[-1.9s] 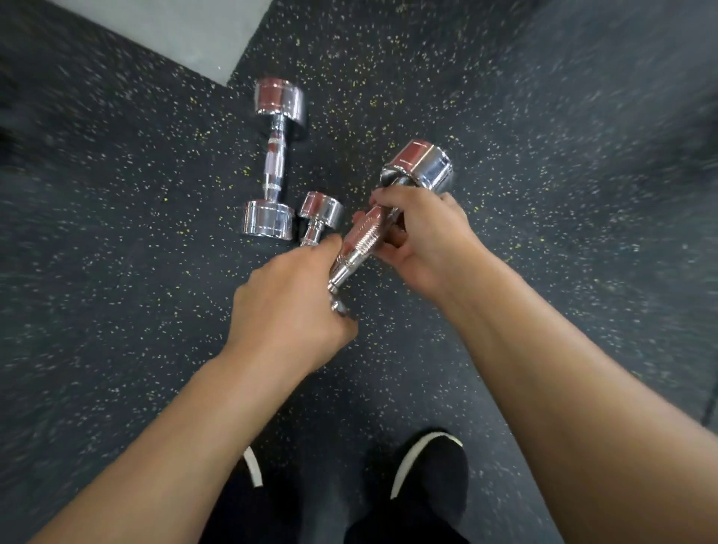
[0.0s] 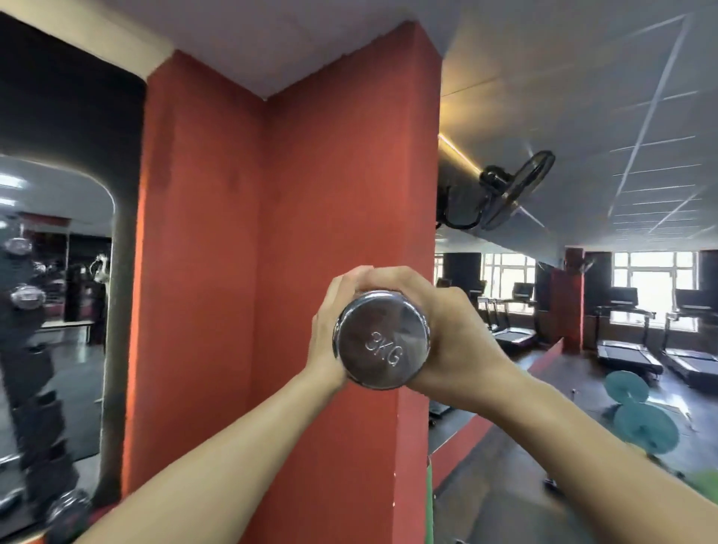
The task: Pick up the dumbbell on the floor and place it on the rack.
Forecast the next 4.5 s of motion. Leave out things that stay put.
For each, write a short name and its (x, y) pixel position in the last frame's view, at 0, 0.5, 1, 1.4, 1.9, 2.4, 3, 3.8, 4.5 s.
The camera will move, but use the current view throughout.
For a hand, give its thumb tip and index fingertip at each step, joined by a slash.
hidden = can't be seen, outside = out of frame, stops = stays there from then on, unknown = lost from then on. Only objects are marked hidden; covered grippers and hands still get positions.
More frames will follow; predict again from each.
chrome 3 kg dumbbell: (378, 337) (171, 312) (17, 294) (18, 309) (80, 324) (75, 287) (56, 272) (14, 351) (9, 357)

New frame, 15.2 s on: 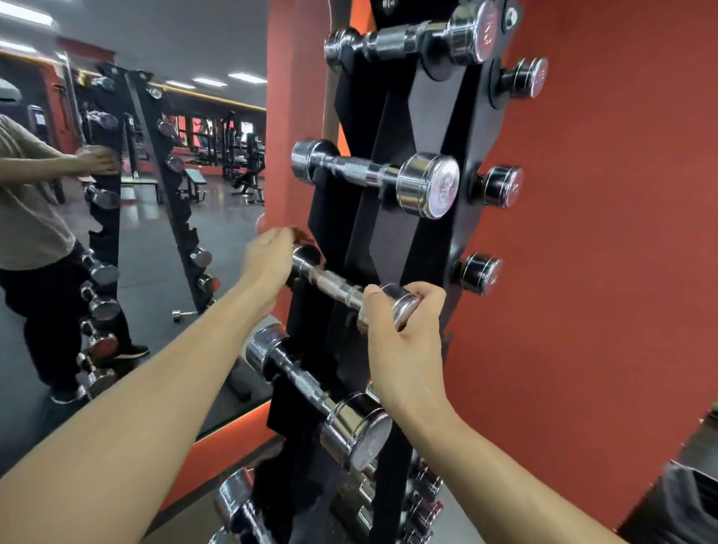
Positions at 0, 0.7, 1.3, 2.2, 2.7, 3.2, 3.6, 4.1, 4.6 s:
chrome 3 kg dumbbell: (337, 288) (347, 303) stops
left hand: (288, 235)/(304, 244) (350, 170)/(365, 172) outside outside outside outside outside outside outside
right hand: (369, 285)/(394, 289) (568, 216)/(564, 229) outside outside outside outside outside outside outside

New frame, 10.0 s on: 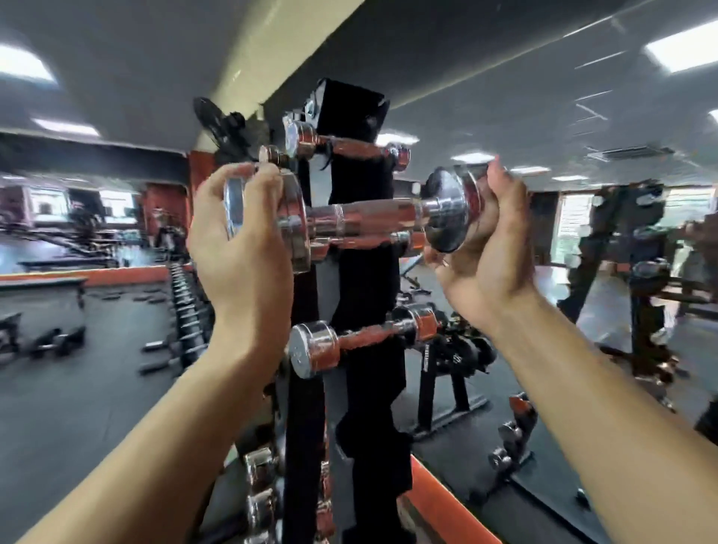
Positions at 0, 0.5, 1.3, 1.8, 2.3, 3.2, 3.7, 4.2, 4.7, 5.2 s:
chrome 5 kg dumbbell: (365, 219) (394, 310) (432, 465) outside (383, 538) (383, 540) (383, 540) hidden hidden hidden
left hand: (270, 175)/(261, 177) (312, 277)/(303, 269) (367, 447)/(364, 438) (328, 539)/outside outside (312, 506)/(325, 487) outside outside outside outside
right hand: (480, 169)/(444, 194) (481, 263)/(455, 286) (480, 409)/(473, 431) (444, 482)/(432, 504) (424, 483)/(405, 507) (417, 444)/(418, 439) outside outside outside outside

